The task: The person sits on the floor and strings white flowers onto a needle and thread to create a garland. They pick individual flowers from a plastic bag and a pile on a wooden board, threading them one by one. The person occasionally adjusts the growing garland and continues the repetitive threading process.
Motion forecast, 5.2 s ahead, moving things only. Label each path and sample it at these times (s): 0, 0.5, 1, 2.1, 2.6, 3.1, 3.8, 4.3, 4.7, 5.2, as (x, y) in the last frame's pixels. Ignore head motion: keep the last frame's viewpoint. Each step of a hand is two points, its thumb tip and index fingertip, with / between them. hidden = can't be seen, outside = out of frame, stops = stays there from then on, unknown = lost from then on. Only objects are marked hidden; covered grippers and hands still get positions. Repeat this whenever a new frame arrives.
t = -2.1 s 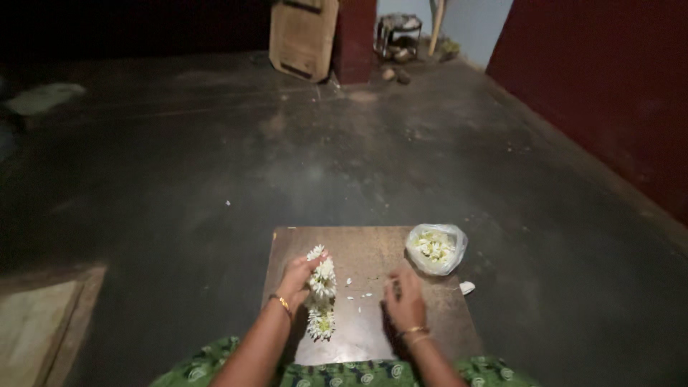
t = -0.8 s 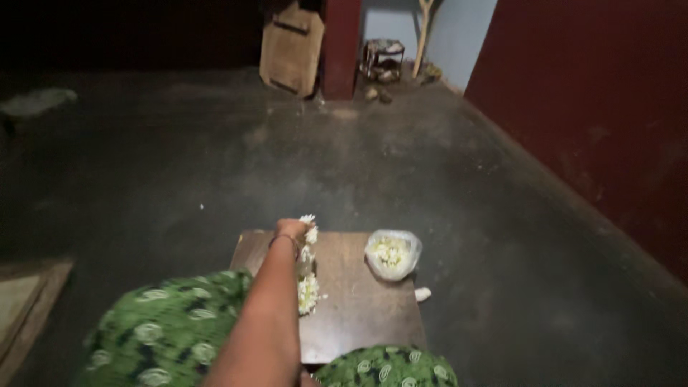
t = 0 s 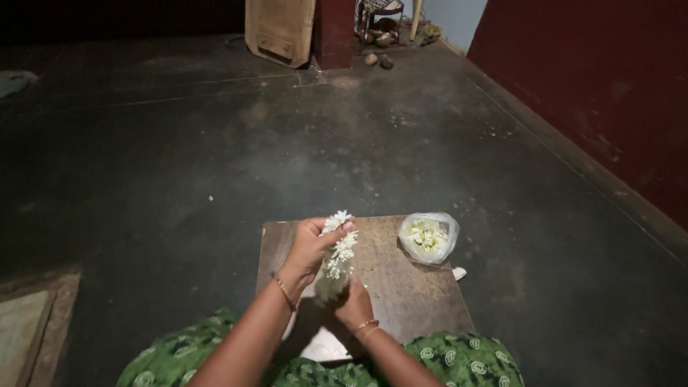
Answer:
white flower garland: (339, 258) (330, 258) (329, 270) (346, 250) (343, 251) (315, 273) (324, 296) (331, 284) (317, 296) (315, 302)
left hand: (350, 229)/(352, 224) (290, 208)/(293, 201) (300, 214)/(303, 211) (272, 221)/(276, 225) (269, 221)/(272, 223) (307, 226)/(308, 223) (342, 259)/(347, 260) (326, 257)/(343, 240) (322, 256)/(335, 249) (336, 276)/(341, 277)
right hand: (324, 298)/(341, 275) (381, 303)/(389, 291) (378, 284)/(374, 265) (432, 258)/(430, 251) (422, 256)/(421, 249) (357, 272)/(349, 265) (372, 257)/(368, 266) (374, 252)/(371, 262) (383, 256)/(381, 263) (432, 253)/(437, 254)

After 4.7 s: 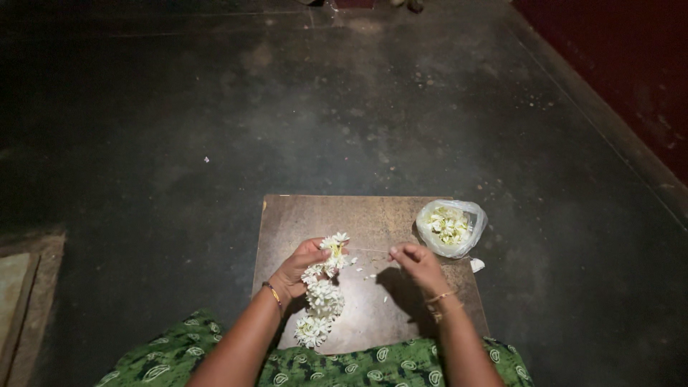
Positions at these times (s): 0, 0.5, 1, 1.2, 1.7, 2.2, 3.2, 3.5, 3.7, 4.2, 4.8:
handful of loose white flowers: hidden hidden hidden (434, 220) (403, 220) (371, 223) stops
left hand: (331, 253)/(344, 245) (344, 274)/(349, 274) (340, 258)/(343, 257) (338, 257)/(342, 256) (340, 254)/(344, 255) (342, 253)/(341, 254) (345, 253)/(346, 254) (345, 251)/(344, 255) (343, 252)/(343, 255) (342, 255)/(344, 260) (339, 247)/(341, 253)
right hand: (394, 252)/(391, 259) (445, 251)/(450, 252) (432, 229)/(436, 213) (438, 225)/(440, 219) (412, 230)/(412, 222) (396, 248)/(394, 241) (392, 236)/(396, 233) (397, 232)/(397, 226) (401, 230)/(400, 225) (396, 236)/(389, 230) (390, 231)/(394, 231)

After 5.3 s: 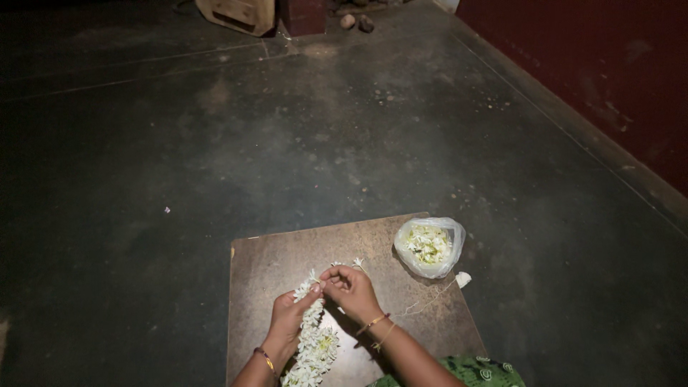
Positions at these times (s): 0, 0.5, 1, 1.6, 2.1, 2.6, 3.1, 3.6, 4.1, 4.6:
left hand: (318, 289)/(323, 289) (316, 287)/(320, 287) (315, 288)/(316, 294) (315, 291)/(312, 294) (314, 291)/(313, 294) (305, 283)/(307, 282) (323, 294)/(327, 292) (317, 290)/(320, 289) stops
right hand: (324, 286)/(323, 281) (322, 290)/(320, 286) (326, 280)/(319, 289) (331, 280)/(332, 286) (336, 276)/(338, 284) (324, 303)/(326, 310) (331, 278)/(331, 285) (339, 267)/(339, 273) (352, 247)/(350, 259) (337, 265)/(345, 278)

